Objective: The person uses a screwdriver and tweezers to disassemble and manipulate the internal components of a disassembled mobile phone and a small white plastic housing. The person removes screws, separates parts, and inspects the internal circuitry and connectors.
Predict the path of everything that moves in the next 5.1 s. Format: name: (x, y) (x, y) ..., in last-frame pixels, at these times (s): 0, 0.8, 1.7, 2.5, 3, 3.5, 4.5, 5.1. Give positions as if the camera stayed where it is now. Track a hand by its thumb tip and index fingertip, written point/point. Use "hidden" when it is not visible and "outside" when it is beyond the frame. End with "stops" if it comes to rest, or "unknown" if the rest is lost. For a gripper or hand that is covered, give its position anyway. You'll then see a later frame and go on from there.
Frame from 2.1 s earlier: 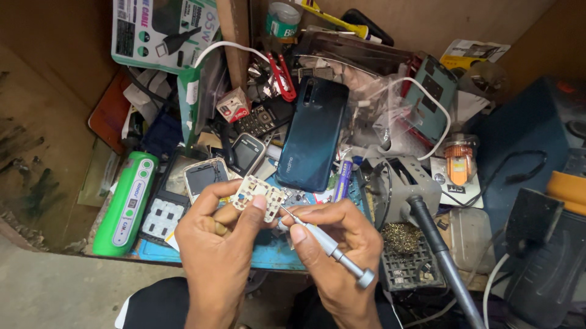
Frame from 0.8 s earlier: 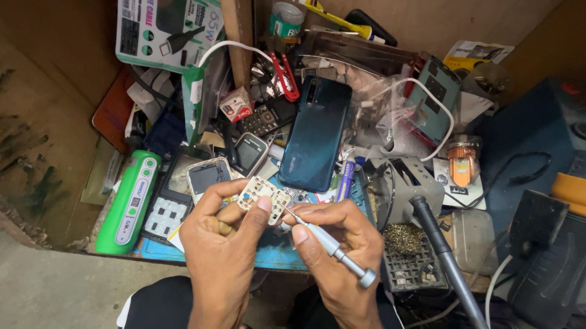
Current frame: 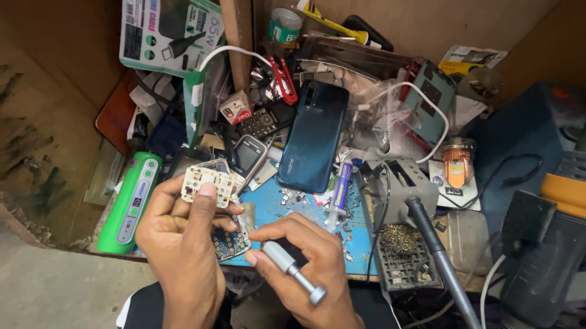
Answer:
small white plastic keypad piece: (208, 186) (217, 189) (233, 193) (235, 193) (229, 192) (207, 192) (209, 192) (213, 193)
silver precision screwdriver: (287, 265) (295, 162) hidden hidden (285, 81) stops
left hand: (209, 187)/(203, 179) (220, 188)/(215, 178) (236, 193)/(229, 182) (238, 193)/(229, 182) (231, 192)/(227, 182) (208, 189)/(205, 180) (210, 188)/(207, 179) (214, 189)/(209, 179)
right hand: (251, 257)/(257, 239) (280, 185)/(308, 174) (275, 95)/(281, 80) (277, 107)/(278, 85) (302, 117)/(304, 107) (271, 178)/(271, 171) (271, 150)/(265, 137) (271, 157)/(255, 141)

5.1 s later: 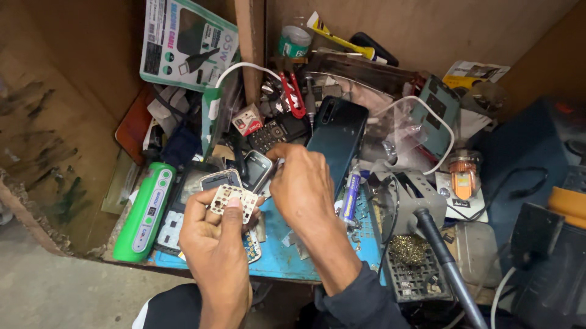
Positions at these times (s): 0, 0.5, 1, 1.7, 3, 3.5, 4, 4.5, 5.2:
small white plastic keypad piece: (233, 203) (238, 201) (240, 200) (247, 202) (245, 200) (246, 201) (246, 202) (248, 202) (279, 214)
metal tweezers with perforated handle: (277, 164) (283, 165) (297, 163) (307, 153) (301, 151) (316, 141) (308, 214) (323, 274) (354, 253)
dark blue Realme smartphone: (332, 144) (330, 160) stops
left hand: (235, 199)/(230, 189) (239, 200)/(236, 192) (242, 199)/(235, 190) (249, 199)/(243, 190) (246, 199)/(241, 195) (248, 199)/(241, 195) (247, 200)/(240, 192) (252, 200)/(246, 178) (284, 215)/(282, 192)
right hand: (288, 169)/(271, 153) (279, 166)/(279, 158) (299, 155)/(292, 152) (322, 145)/(307, 145) (301, 148)/(299, 143) (322, 136)/(315, 135) (309, 208)/(306, 183) (299, 235)/(292, 225) (315, 222)/(314, 207)

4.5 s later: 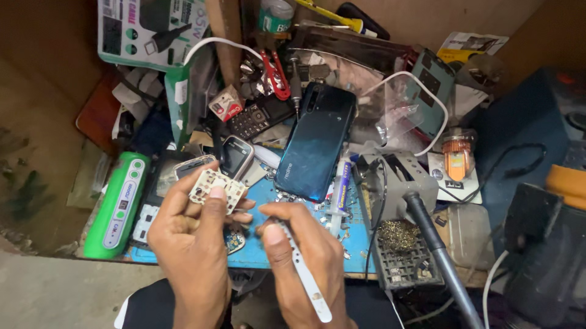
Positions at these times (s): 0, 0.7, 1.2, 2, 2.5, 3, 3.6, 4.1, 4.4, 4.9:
small white plastic keypad piece: (218, 191) (253, 203) (260, 213) (248, 211) (253, 215) (255, 217) stops
metal tweezers with perforated handle: (300, 267) (335, 242) (334, 247) (331, 237) stops
left hand: (221, 189)/(214, 165) (258, 204)/(256, 179) (271, 210)/(279, 212) (259, 206)/(267, 203) (264, 210)/(274, 210) (266, 211)/(276, 214) (268, 211)/(278, 212) (264, 211)/(278, 214) (263, 210)/(277, 213) (259, 208)/(275, 214)
right hand: (272, 226)/(267, 215) (292, 211)/(292, 194) (289, 216)/(288, 207) (287, 226)/(295, 205) (289, 227)/(299, 212) (288, 223)/(297, 211) stops

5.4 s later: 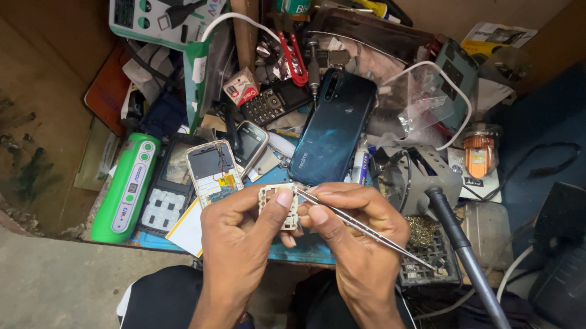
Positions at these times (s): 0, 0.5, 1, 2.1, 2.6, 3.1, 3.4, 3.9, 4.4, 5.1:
small white plastic keypad piece: (278, 206) (276, 206) (277, 207) (279, 207) (282, 208) (239, 188) (234, 185) (236, 186) (240, 191) (289, 205)
metal tweezers with perforated handle: (363, 228) (364, 224) (361, 220) (362, 221) (364, 218) (362, 225) (343, 229) (324, 236) (335, 236) (378, 236)
left hand: (287, 194)/(299, 195) (287, 193)/(300, 195) (288, 194)/(301, 198) (287, 195)/(302, 202) (289, 196)/(306, 203) (239, 174)/(257, 177) (235, 173)/(252, 175) (237, 173)/(251, 163) (247, 179)/(242, 155) (298, 201)/(293, 174)
right hand: (316, 213)/(324, 199) (322, 210)/(327, 199) (321, 211)/(326, 200) (322, 209)/(328, 199) (324, 207)/(331, 200) (309, 212)/(312, 209) (285, 228)/(292, 226) (278, 237)/(282, 228) (283, 228)/(288, 218) (317, 203)/(309, 198)

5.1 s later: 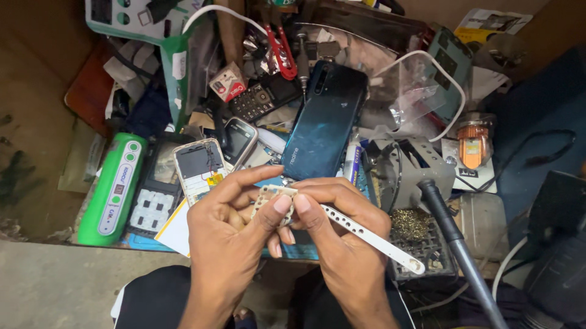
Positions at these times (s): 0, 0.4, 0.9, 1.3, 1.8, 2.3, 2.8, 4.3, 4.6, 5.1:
small white plastic keypad piece: (275, 204) (273, 200) (262, 196) (266, 196) (269, 197) (258, 196) (262, 198) (274, 203) stops
metal tweezers with perforated handle: (364, 233) (360, 227) (363, 230) (355, 230) (352, 228) (336, 229) (348, 228) (350, 228) (347, 226) (343, 228)
left hand: (283, 199)/(279, 172) (271, 193)/(283, 190) (261, 186)/(272, 187) (263, 186)/(275, 193) (269, 190)/(279, 197) (261, 187)/(270, 195) (265, 187)/(274, 186) (274, 195)/(285, 188) (277, 195)/(288, 185) (264, 192)/(277, 190)
right hand: (302, 201)/(294, 196) (304, 199)/(302, 186) (301, 210)/(309, 195) (291, 215)/(295, 204) (291, 216)/(299, 201) (286, 218)/(295, 195) (299, 209)/(309, 199) (307, 211)/(317, 194) (302, 209)/(309, 194) (296, 213)/(303, 199)

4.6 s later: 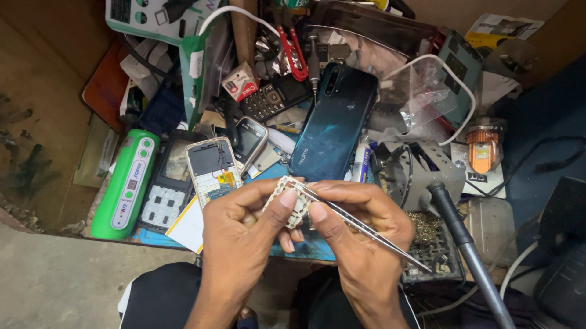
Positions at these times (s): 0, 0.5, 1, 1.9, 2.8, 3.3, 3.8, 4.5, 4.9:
left hand: (292, 193)/(302, 184) (279, 190)/(291, 189) (283, 192)/(293, 189) (283, 192)/(296, 188) (287, 195)/(296, 193) (286, 196)/(295, 192) stops

